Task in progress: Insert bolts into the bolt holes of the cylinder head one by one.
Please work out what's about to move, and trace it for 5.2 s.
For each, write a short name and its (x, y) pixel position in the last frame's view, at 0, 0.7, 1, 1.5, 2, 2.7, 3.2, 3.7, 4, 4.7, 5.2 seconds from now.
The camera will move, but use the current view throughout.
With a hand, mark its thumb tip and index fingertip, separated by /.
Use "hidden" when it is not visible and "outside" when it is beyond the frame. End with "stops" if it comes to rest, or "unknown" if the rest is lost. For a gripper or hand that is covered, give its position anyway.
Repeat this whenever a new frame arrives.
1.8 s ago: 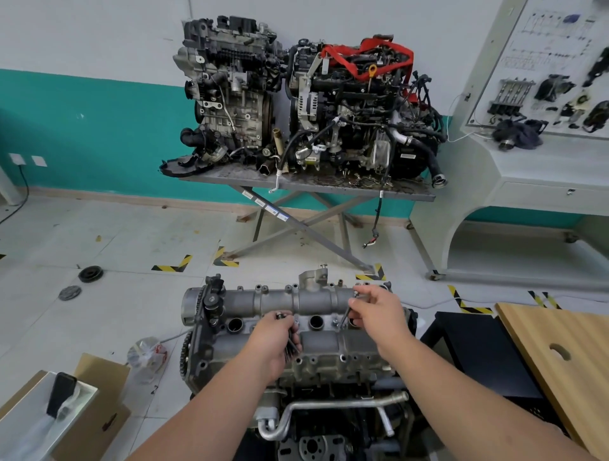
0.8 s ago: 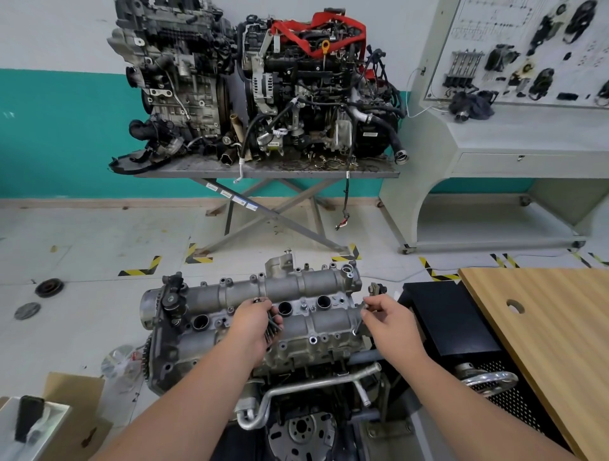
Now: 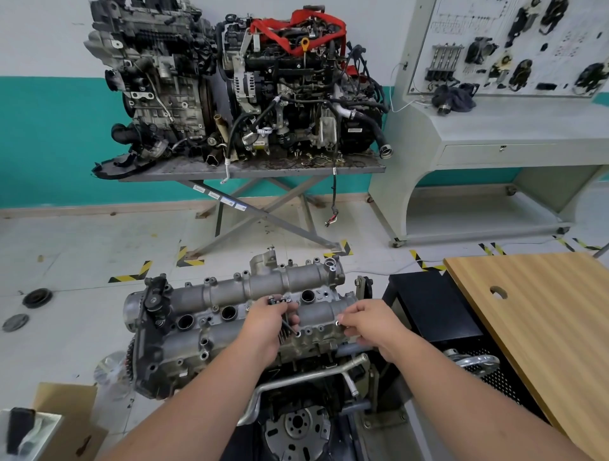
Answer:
bunch of steel bolts: (284, 319) (271, 319) (248, 332) (243, 333) (238, 323) (240, 321) (237, 327) (240, 323) (233, 333) (212, 318) (189, 317)
long steel bolt: hidden hidden (297, 299) (297, 324) (297, 327) (297, 335) stops
long steel bolt: hidden hidden hidden hidden hidden hidden hidden hidden hidden (244, 320) (248, 345)
left hand: (284, 308)/(284, 300) (281, 300)/(285, 298) (250, 309)/(254, 305) (244, 318)/(253, 314) (242, 318)/(242, 309) (243, 315)/(251, 318) (243, 316)/(253, 319) (249, 306)/(254, 310) (245, 311)/(255, 314) (218, 314)/(223, 320) (194, 314)/(191, 319)
right hand: (338, 318)/(340, 321) (283, 295)/(280, 293) (297, 289)/(294, 285) (294, 314)/(294, 317) (294, 311)/(294, 314) (293, 325)/(294, 326) (295, 324)/(299, 336) (257, 302)/(255, 302) (241, 307)/(237, 309) (251, 303)/(248, 303) (250, 340)/(251, 350)

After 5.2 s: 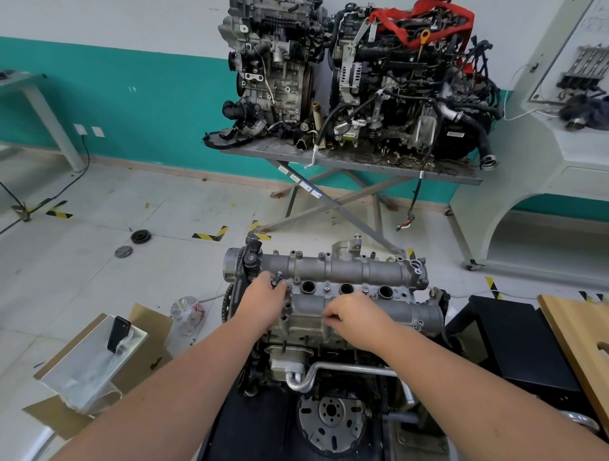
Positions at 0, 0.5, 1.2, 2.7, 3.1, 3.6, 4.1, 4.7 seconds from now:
bunch of steel bolts: (277, 280) (279, 289) (282, 288) (286, 287) (288, 286) (287, 286) (288, 287) (341, 287)
left hand: (282, 278)/(278, 283) (290, 291)/(281, 294) (292, 291)/(278, 292) (301, 296)/(284, 290) (302, 296)/(277, 281) (302, 296)/(277, 284) (301, 299)/(278, 294) (351, 296)/(333, 292)
right hand: (328, 316)/(326, 325) (322, 319)/(338, 329) (328, 307)/(350, 318) (314, 319)/(341, 321) (384, 318)/(382, 323) (371, 329)/(377, 321) (362, 318)/(392, 326) (417, 317)/(434, 328)

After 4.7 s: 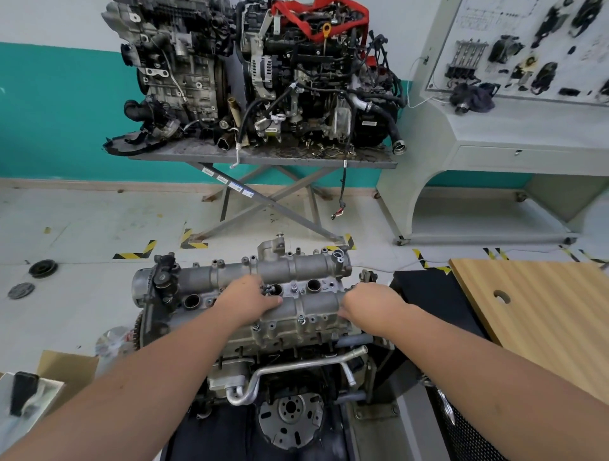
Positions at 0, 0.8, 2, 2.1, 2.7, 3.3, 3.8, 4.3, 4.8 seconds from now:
bunch of steel bolts: (267, 290) (253, 285) (256, 288) (255, 288) (256, 290) (259, 301) stops
left hand: (279, 297)/(260, 296) (270, 292)/(260, 295) (271, 294)/(259, 298) (271, 295)/(258, 297) (269, 297)/(255, 299) (268, 301)/(249, 305) (273, 313)/(247, 308) (276, 316)/(249, 308) (277, 316)/(253, 307)
right hand: (342, 305)/(359, 312) (350, 305)/(356, 315) (331, 305)/(352, 310) (336, 310)/(352, 313) (339, 306)/(351, 313) (335, 308)/(350, 322) (341, 300)/(338, 301) (349, 279)/(345, 292) (348, 284)/(350, 298)

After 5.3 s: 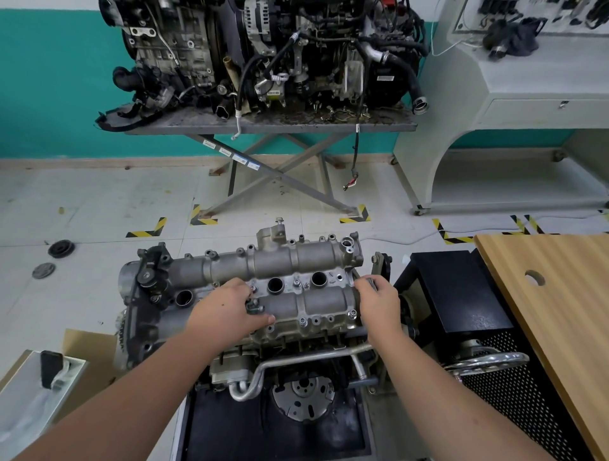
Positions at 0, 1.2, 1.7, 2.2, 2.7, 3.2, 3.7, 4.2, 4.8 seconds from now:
bunch of steel bolts: (254, 306) (257, 298) (258, 299) (234, 282) (180, 281) (161, 302) (154, 339) (129, 325) (148, 324)
left hand: (275, 312)/(251, 300) (274, 315)/(246, 308) (273, 314)/(243, 308) (257, 281)/(240, 292) (203, 271)/(191, 268) (179, 297)/(178, 308) (176, 335)/(186, 340) (138, 315)/(142, 322) (160, 320)/(156, 335)
right hand: (358, 283)/(355, 288) (333, 303)/(364, 313) (359, 305)/(362, 314) (305, 323)/(306, 324) (288, 325)/(298, 317) (247, 323)/(257, 324) (164, 324)/(158, 326) (187, 311)/(185, 315) (187, 322)/(194, 327)

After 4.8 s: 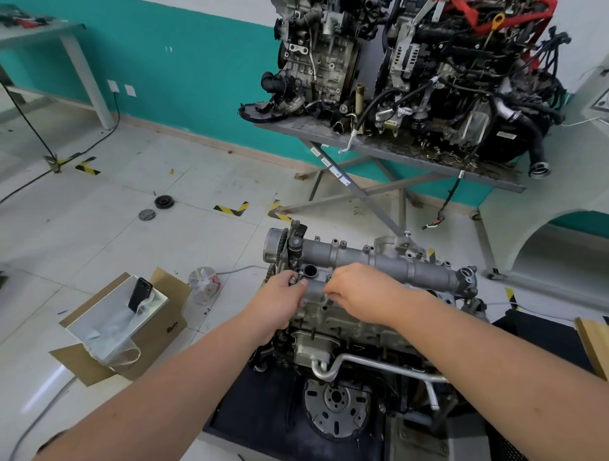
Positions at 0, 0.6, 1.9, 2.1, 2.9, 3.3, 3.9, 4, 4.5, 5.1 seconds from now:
bunch of steel bolts: (294, 279) (286, 269) (298, 276) (305, 270) (379, 258) (383, 266) (375, 262) (371, 259) (372, 255) (380, 256)
long steel bolt: hidden hidden hidden hidden (475, 239) (483, 247) (488, 247) (484, 249) (472, 256) (469, 253)
left hand: (302, 280)/(299, 291) (294, 267)/(294, 279) (307, 275)/(312, 286) (321, 270)/(327, 277) (390, 255)/(389, 272) (391, 259)/(387, 275) (386, 257)/(371, 276) (385, 257)/(372, 274) (377, 260)/(371, 271) (383, 259)/(378, 274)
right hand: (331, 288)/(330, 296) (326, 301)/(324, 298) (319, 311)/(321, 302) (335, 275)/(330, 267) (473, 235)/(468, 246) (472, 246)/(483, 256) (481, 244)/(488, 251) (477, 247)/(488, 253) (465, 261)/(469, 268) (442, 239)/(450, 254)

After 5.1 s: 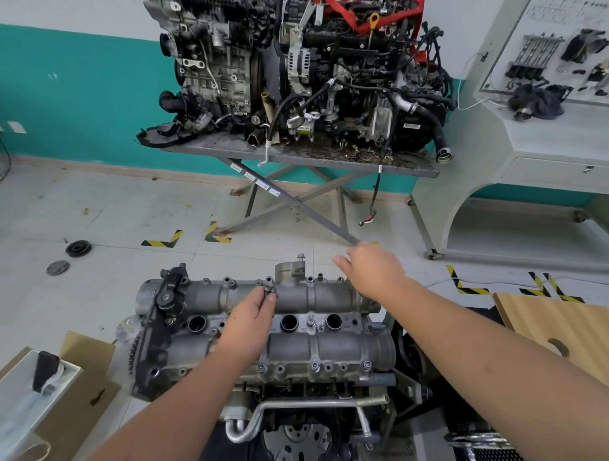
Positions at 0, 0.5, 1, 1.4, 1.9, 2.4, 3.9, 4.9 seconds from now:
long steel bolt: hidden (273, 297) (314, 271) (308, 269) (305, 274) hidden (304, 276) hidden
long steel bolt: hidden hidden hidden hidden hidden hidden (266, 259) (263, 280)
left hand: (272, 294)/(269, 313) (273, 301)/(282, 315) (273, 302)/(280, 312) (274, 301)/(279, 315) (273, 301)/(277, 315) (273, 300)/(273, 316) (285, 318)/(284, 307) (279, 316)/(281, 312)
right hand: (333, 257)/(346, 271) (277, 302)/(275, 310) (324, 257)/(338, 265) (322, 254)/(328, 264) (317, 272)/(323, 281) (304, 273)/(316, 275) (270, 242)/(274, 248) (278, 271)/(277, 276)

